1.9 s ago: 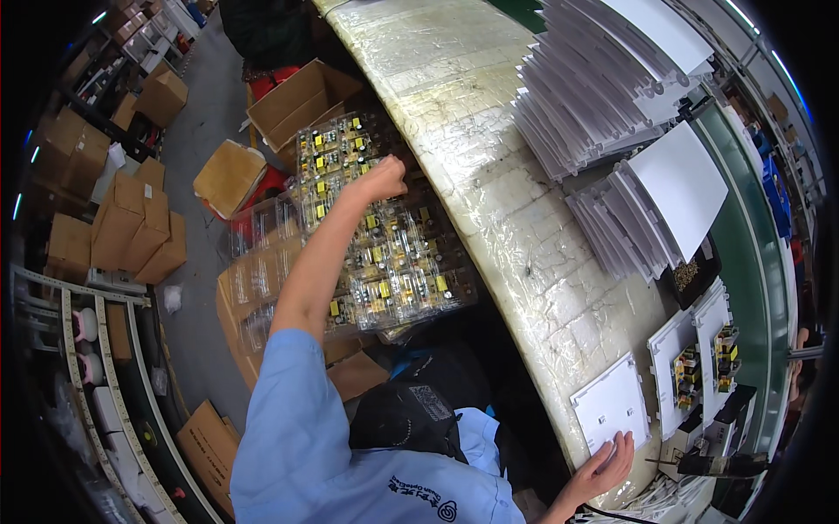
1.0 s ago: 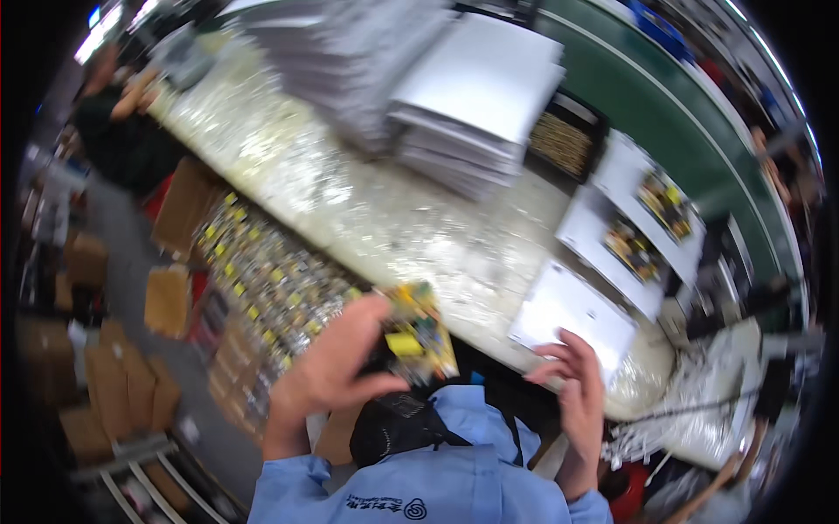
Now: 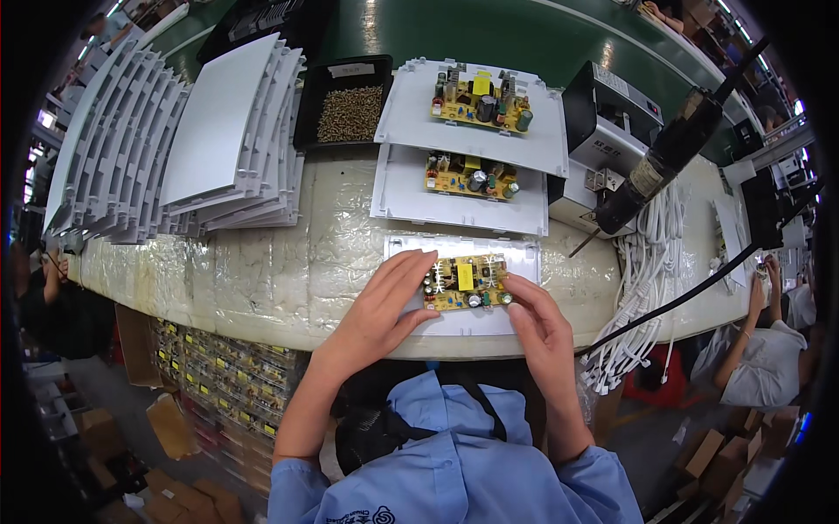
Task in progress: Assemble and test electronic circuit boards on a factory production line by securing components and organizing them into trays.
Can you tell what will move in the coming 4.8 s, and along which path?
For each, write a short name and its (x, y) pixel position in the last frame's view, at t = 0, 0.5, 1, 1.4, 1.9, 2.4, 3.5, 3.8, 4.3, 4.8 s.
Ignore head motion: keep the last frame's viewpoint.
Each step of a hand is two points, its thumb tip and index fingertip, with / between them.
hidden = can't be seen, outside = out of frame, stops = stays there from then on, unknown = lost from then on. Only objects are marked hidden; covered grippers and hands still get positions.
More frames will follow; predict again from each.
yellow circuit board: (467, 282) (468, 285) (474, 286) (471, 287) (484, 282) (484, 284) (498, 286) (504, 287) (504, 286) (494, 283)
black electric screwdriver: (658, 162) (658, 162) (661, 166) (715, 204) (740, 212) (682, 285) (753, 240) (737, 242) (651, 305) (624, 345)
left hand: (434, 319)/(436, 257) (438, 319)/(437, 252) (444, 316)/(444, 258) (441, 318)/(441, 260) (454, 314)/(455, 254) (456, 315)/(457, 253) (467, 315)/(469, 255) (472, 317)/(477, 256) stops
right hand: (514, 311)/(506, 284) (512, 317)/(512, 292) (669, 151)/(678, 130) (699, 166)/(700, 150) (731, 169)/(731, 159) (648, 273)/(649, 217) (753, 192)/(759, 174) (721, 190)/(728, 180) (574, 297)/(603, 259) (484, 337)/(520, 316)

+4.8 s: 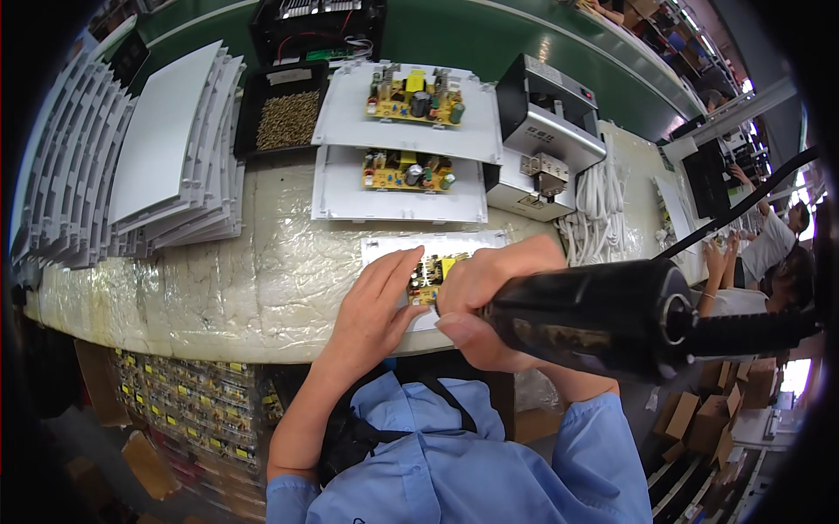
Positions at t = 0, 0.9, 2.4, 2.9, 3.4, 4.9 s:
yellow circuit board: (439, 275) (461, 307) (453, 307) (446, 305) (445, 304) hidden
white plastic panel: (437, 278) (449, 307) (447, 308) (446, 305) (447, 305) hidden
black electric screwdriver: (577, 314) (636, 240) (640, 187) (585, 141) stops
white cable: hidden hidden hidden (666, 289) (616, 297) (566, 266)
left hand: (421, 310)/(421, 251) (431, 334)/(434, 283) (422, 336)/(425, 285) stops
right hand: (436, 323)/(468, 297) (594, 215)/(604, 188) (558, 174)/(579, 153) (570, 218)/(611, 175) (614, 343)/(613, 348) (499, 295)/(496, 283)

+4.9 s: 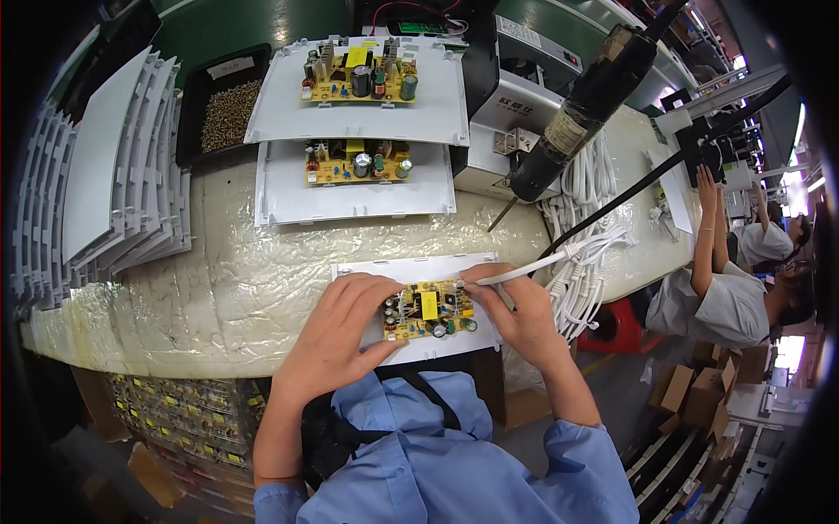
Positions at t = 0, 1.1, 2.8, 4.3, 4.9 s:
clear plastic tray: hidden hidden (163, 443) (277, 491) (282, 487)
right hand: (477, 291)/(472, 278) (457, 289)/(458, 275) (682, 260)/(679, 242) (370, 290)/(354, 282) (372, 291)/(356, 283)

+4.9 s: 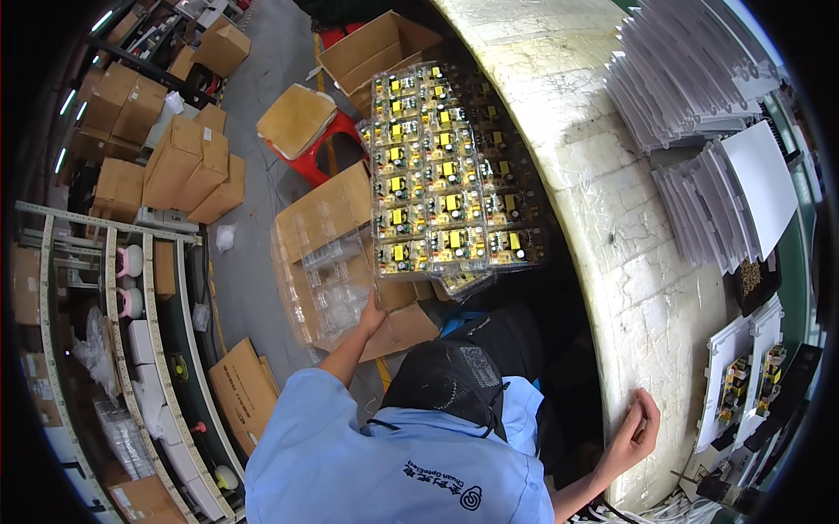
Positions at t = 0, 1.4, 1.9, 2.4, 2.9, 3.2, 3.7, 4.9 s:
yellow circuit board: (459, 244) (457, 240) (502, 235) (627, 285) (629, 288) (628, 289) (623, 273) (625, 395)
white plastic panel: (721, 4) (721, 4) (721, 4) (721, 4) (721, 4) hidden (790, 376) (692, 427)
left hand: (385, 310)/(372, 285) (454, 254)/(460, 224) (487, 254)/(497, 199) (620, 302)/(654, 266) (621, 312)/(654, 271) (618, 312)/(651, 271) (616, 295)/(645, 254) (609, 403)/(668, 391)
right hand: (640, 407)/(643, 392) (636, 406)/(638, 392) (629, 401)/(632, 393) (738, 303)/(750, 282) unknown

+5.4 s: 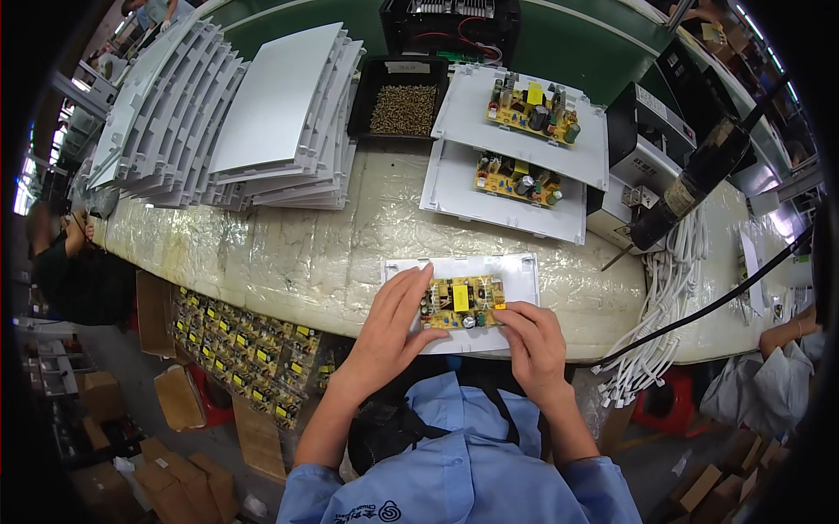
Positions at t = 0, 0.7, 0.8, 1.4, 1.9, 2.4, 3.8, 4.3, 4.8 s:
black electric screwdriver: (688, 183) (688, 183) (688, 183) (687, 180) (763, 220) (716, 297) (757, 223) (682, 301) (649, 329)
yellow circuit board: (463, 303) (476, 300) (478, 300) (498, 294) (511, 286) (515, 285) (534, 292) (532, 291) (526, 289)
left hand: (443, 336)/(430, 268) (455, 335)/(450, 264) (458, 335)/(453, 265) (471, 327)/(471, 258) (483, 316)/(484, 253) (486, 317)/(490, 253) (506, 319)/(513, 256) stops
right hand: (507, 329)/(501, 314) (518, 328)/(514, 313) (523, 329)/(521, 311) (681, 166)/(681, 147) (761, 178)/(762, 171) (712, 278)/(715, 215) (741, 180)/(750, 170) (636, 278)/(653, 239) (532, 342)/(565, 313)

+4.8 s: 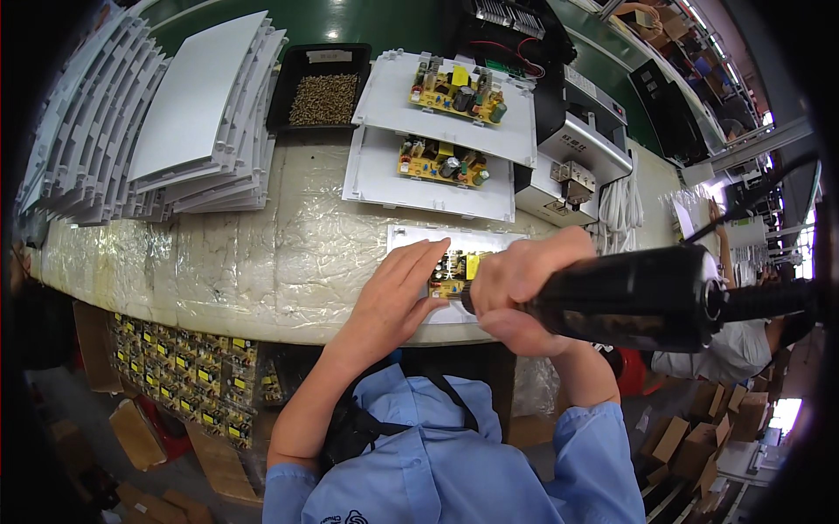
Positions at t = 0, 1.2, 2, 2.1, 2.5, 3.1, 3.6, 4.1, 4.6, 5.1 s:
black electric screwdriver: (596, 297) (639, 246) (620, 267) (617, 263) (617, 280) (623, 187) (624, 153) stops
yellow circuit board: (459, 272) (475, 300) (476, 304) (475, 304) (469, 301) (466, 303) (461, 305) (461, 305) (463, 304) (468, 312)
white plastic panel: (456, 272) (467, 292) (460, 276) (459, 276) (467, 276) (494, 301) stops
white cable: hidden hidden hidden hidden hidden hidden hidden (592, 301) (651, 313) (583, 297)
left hand: (441, 304)/(446, 242) (445, 328)/(451, 276) (446, 337)/(454, 281) (444, 337)/(453, 281) (443, 333)/(454, 278) (434, 330)/(441, 278) (429, 330)/(440, 280) (426, 330)/(439, 280) (427, 329)/(440, 278) (433, 336)/(447, 280)
right hand: (475, 325)/(506, 292) (580, 227)/(600, 200) (534, 277)/(592, 245) (527, 278)/(589, 248) (514, 280)/(561, 256) (535, 197)/(554, 175) (604, 252)/(629, 209) (542, 329)/(553, 326) (630, 331)/(624, 329) (524, 330)/(546, 314)

